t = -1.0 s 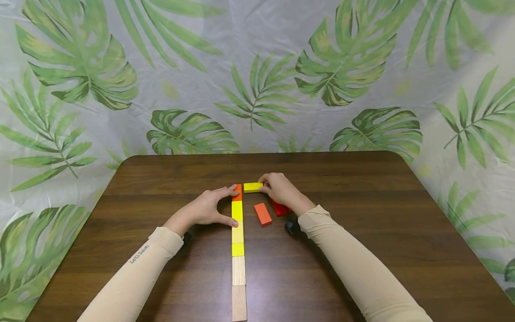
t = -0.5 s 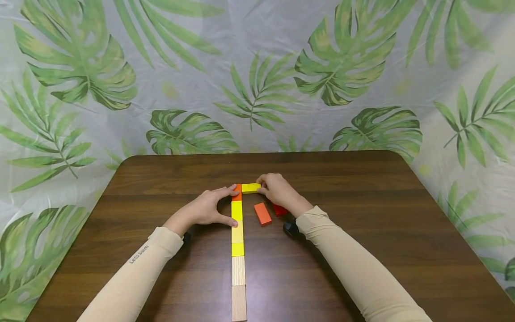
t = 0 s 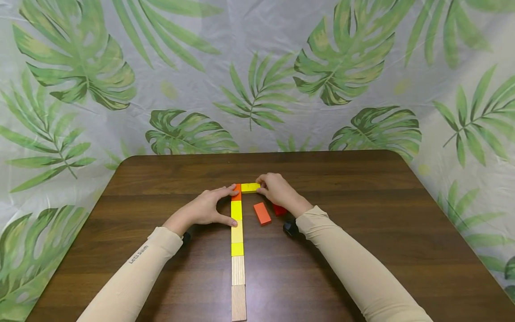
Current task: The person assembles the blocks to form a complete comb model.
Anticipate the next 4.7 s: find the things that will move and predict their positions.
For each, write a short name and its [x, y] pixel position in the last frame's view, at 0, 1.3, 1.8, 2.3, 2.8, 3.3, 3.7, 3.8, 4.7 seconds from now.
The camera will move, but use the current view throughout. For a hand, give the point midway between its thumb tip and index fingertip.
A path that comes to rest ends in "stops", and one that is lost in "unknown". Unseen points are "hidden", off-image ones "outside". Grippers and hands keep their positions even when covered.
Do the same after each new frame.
right hand: [261, 186] [268, 191] [271, 204] [270, 214] [268, 217] [269, 220] [270, 219] [271, 219] [272, 209]

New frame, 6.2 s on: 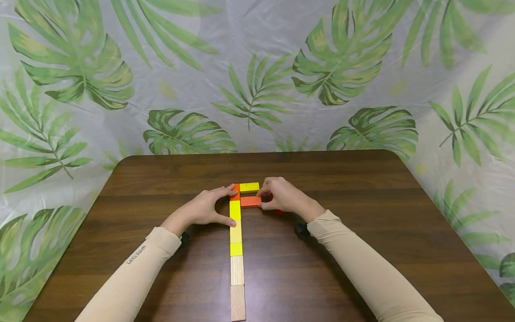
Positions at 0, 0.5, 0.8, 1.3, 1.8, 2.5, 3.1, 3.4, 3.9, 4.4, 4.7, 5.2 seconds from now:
right hand: [264, 201] [264, 201] [264, 200] [275, 199] [281, 205] [283, 205] [284, 207] [285, 208] [284, 212] [284, 216] [286, 217] [288, 219]

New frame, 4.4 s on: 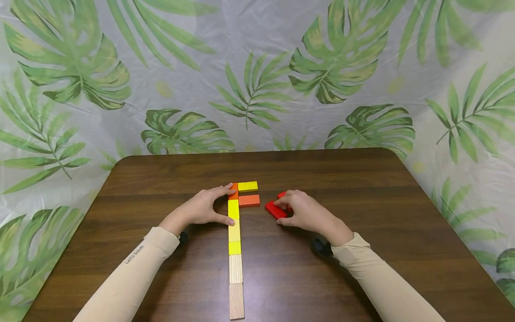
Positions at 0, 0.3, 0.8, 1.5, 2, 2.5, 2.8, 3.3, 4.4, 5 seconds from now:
red wooden block: [276, 211] [276, 211] [276, 211] [276, 211] [275, 211] [273, 213] [270, 213] [265, 213] [254, 217] [251, 218]
right hand: [282, 214] [284, 215] [286, 217] [287, 219] [287, 217] [286, 216] [284, 215] [278, 214] [266, 216] [264, 217]

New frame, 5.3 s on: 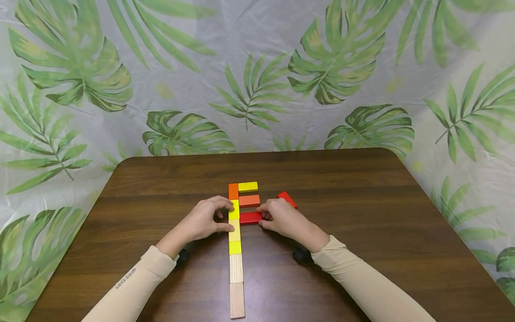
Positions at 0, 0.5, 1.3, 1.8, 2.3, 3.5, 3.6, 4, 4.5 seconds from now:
left hand: [240, 220] [240, 219] [239, 221] [235, 226] [236, 231] [240, 237] stops
right hand: [264, 217] [263, 217] [276, 208] [287, 204] [294, 204] [298, 205] stops

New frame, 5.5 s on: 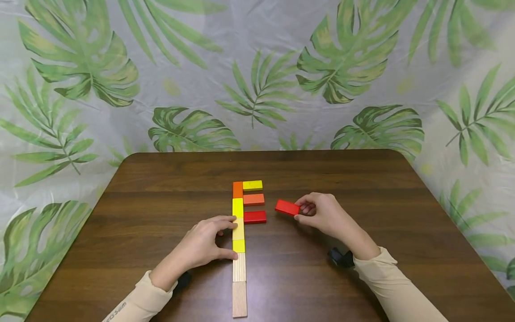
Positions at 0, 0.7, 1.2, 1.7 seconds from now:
red wooden block: [287, 208] [271, 224] [260, 233] [255, 233]
right hand: [302, 212] [285, 227] [274, 233] [270, 234]

